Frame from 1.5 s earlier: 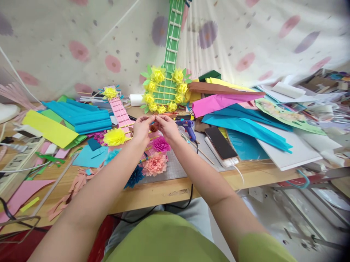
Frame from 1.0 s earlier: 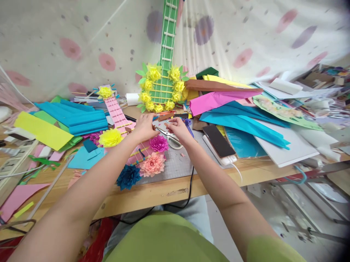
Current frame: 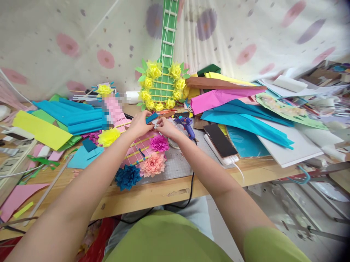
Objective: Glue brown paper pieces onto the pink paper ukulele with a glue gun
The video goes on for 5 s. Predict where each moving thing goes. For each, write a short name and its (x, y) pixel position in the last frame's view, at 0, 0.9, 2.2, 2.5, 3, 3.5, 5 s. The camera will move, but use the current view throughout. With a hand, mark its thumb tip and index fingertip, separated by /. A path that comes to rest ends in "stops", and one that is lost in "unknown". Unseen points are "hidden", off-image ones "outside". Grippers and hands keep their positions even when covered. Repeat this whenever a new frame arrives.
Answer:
blue hot glue gun: (188, 125) (188, 125) (188, 125) (188, 125) (184, 123) (170, 125) (164, 126)
left hand: (152, 126)/(152, 116) (152, 126)/(150, 117) (126, 113)/(125, 107) (137, 129)/(133, 131) (139, 131)/(137, 132) (141, 132)/(137, 126) (143, 131)/(136, 125)
right hand: (156, 130)/(158, 124) (159, 128)/(159, 123) (176, 115)/(179, 111) (192, 117)/(192, 116) (181, 127)/(184, 128) (163, 131)/(164, 129) (158, 133)/(158, 128)

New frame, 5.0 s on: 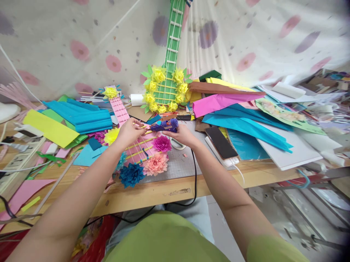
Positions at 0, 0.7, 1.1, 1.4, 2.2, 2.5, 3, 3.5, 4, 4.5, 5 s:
blue hot glue gun: (167, 127) (188, 123) (189, 127) stops
small brown paper petal: (142, 127) (148, 123) (151, 117) (152, 117) (147, 128) (152, 128) hidden hidden hidden hidden hidden
left hand: (147, 131)/(141, 126) (149, 123)/(146, 123) (154, 119)/(151, 118) (153, 119)/(151, 118) (147, 130)/(139, 124) (148, 132)/(144, 127) (151, 130)/(148, 129) stops
right hand: (161, 133)/(161, 129) (183, 126)/(187, 125) (186, 118)/(194, 113) (164, 121)/(167, 119) (152, 129)/(149, 118) (154, 128)/(152, 118) stops

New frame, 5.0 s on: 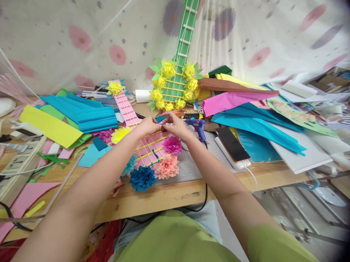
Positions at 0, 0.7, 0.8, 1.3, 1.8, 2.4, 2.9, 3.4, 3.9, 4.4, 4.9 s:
left hand: (162, 129)/(158, 126) (160, 129)/(156, 124) (160, 130)/(156, 124) (162, 131)/(158, 123) (160, 120)/(154, 114) (147, 102)/(149, 106) (150, 117)/(145, 114) (155, 130)/(154, 127) (155, 127)/(154, 123) (155, 129)/(149, 122) (149, 128)/(144, 121)
right hand: (164, 127)/(162, 117) (166, 126)/(163, 116) (167, 126)/(164, 115) (179, 126)/(178, 117) (182, 131)/(182, 123) (183, 137)/(180, 129) (215, 122)/(214, 120) (189, 128)/(196, 125) (190, 128)/(196, 124) (191, 129)/(198, 123) (197, 125)/(210, 117)

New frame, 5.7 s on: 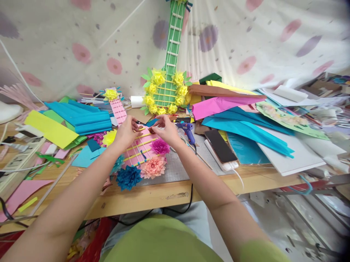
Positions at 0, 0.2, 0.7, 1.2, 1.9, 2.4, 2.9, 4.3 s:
blue hot glue gun: (187, 129) (187, 129) (187, 129) (187, 129) (186, 127) (172, 124) (161, 129) (186, 126)
small brown paper petal: (139, 127) (141, 127) (140, 129) (136, 130) (128, 130) (132, 130) (132, 130) (141, 123)
left hand: (142, 135)/(137, 123) (143, 134)/(139, 124) (144, 132)/(140, 127) (146, 130)/(141, 129) (137, 129)/(134, 130) (138, 133)/(133, 129) (139, 134)/(133, 129) (146, 128)/(142, 118)
right hand: (152, 128)/(155, 120) (146, 132)/(143, 121) (149, 129)/(146, 119) (155, 129)/(154, 118) (181, 132)/(189, 127) (165, 130)/(170, 133) (154, 135)/(155, 132) (181, 129)/(185, 128)

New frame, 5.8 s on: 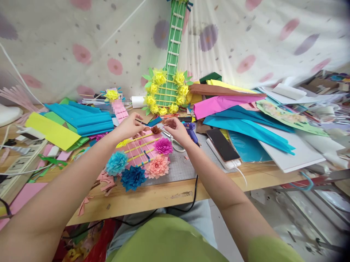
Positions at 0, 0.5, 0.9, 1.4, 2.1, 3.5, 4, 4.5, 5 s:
small brown paper petal: (145, 124) (161, 125) (161, 127) (162, 127) hidden hidden hidden hidden hidden
left hand: (148, 130)/(144, 121) (158, 129)/(163, 118) (163, 128)/(161, 117) (162, 128)/(165, 119) (158, 130)/(158, 131) (156, 130)/(157, 131) (155, 130)/(156, 131) (148, 127)/(149, 127) (119, 106)/(118, 107)
right hand: (163, 127)/(166, 123) (161, 132)/(162, 121) (164, 128)/(168, 121) (167, 130)/(169, 122) (163, 128)/(168, 124) (160, 132)/(162, 126) (164, 134)/(161, 127) (161, 132)/(162, 125) (198, 116)/(201, 116)

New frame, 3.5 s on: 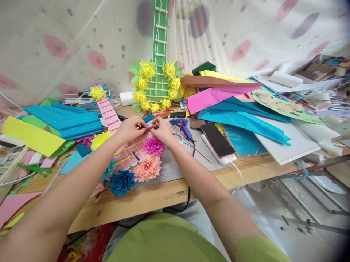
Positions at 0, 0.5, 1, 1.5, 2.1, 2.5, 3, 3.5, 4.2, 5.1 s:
small brown paper petal: hidden hidden hidden (131, 128) (132, 129) (127, 126) (107, 136) (100, 143) (97, 145) (103, 142)
left hand: (146, 129)/(147, 130) (145, 129)/(146, 130) (137, 126)/(138, 126) (101, 105)/(100, 106) (132, 135)/(133, 130) (131, 126)/(129, 125) (114, 134)/(109, 131) (107, 140)/(101, 138) (105, 143)/(100, 141) (109, 141)/(105, 139)
right hand: (151, 131)/(153, 125) (155, 132)/(152, 125) (152, 131)/(152, 123) (190, 112)/(194, 112) (175, 127)/(184, 124) (191, 125)/(196, 119) (218, 140)/(215, 133) (225, 145)/(222, 138) (223, 142)/(216, 132) (232, 144)/(226, 137)

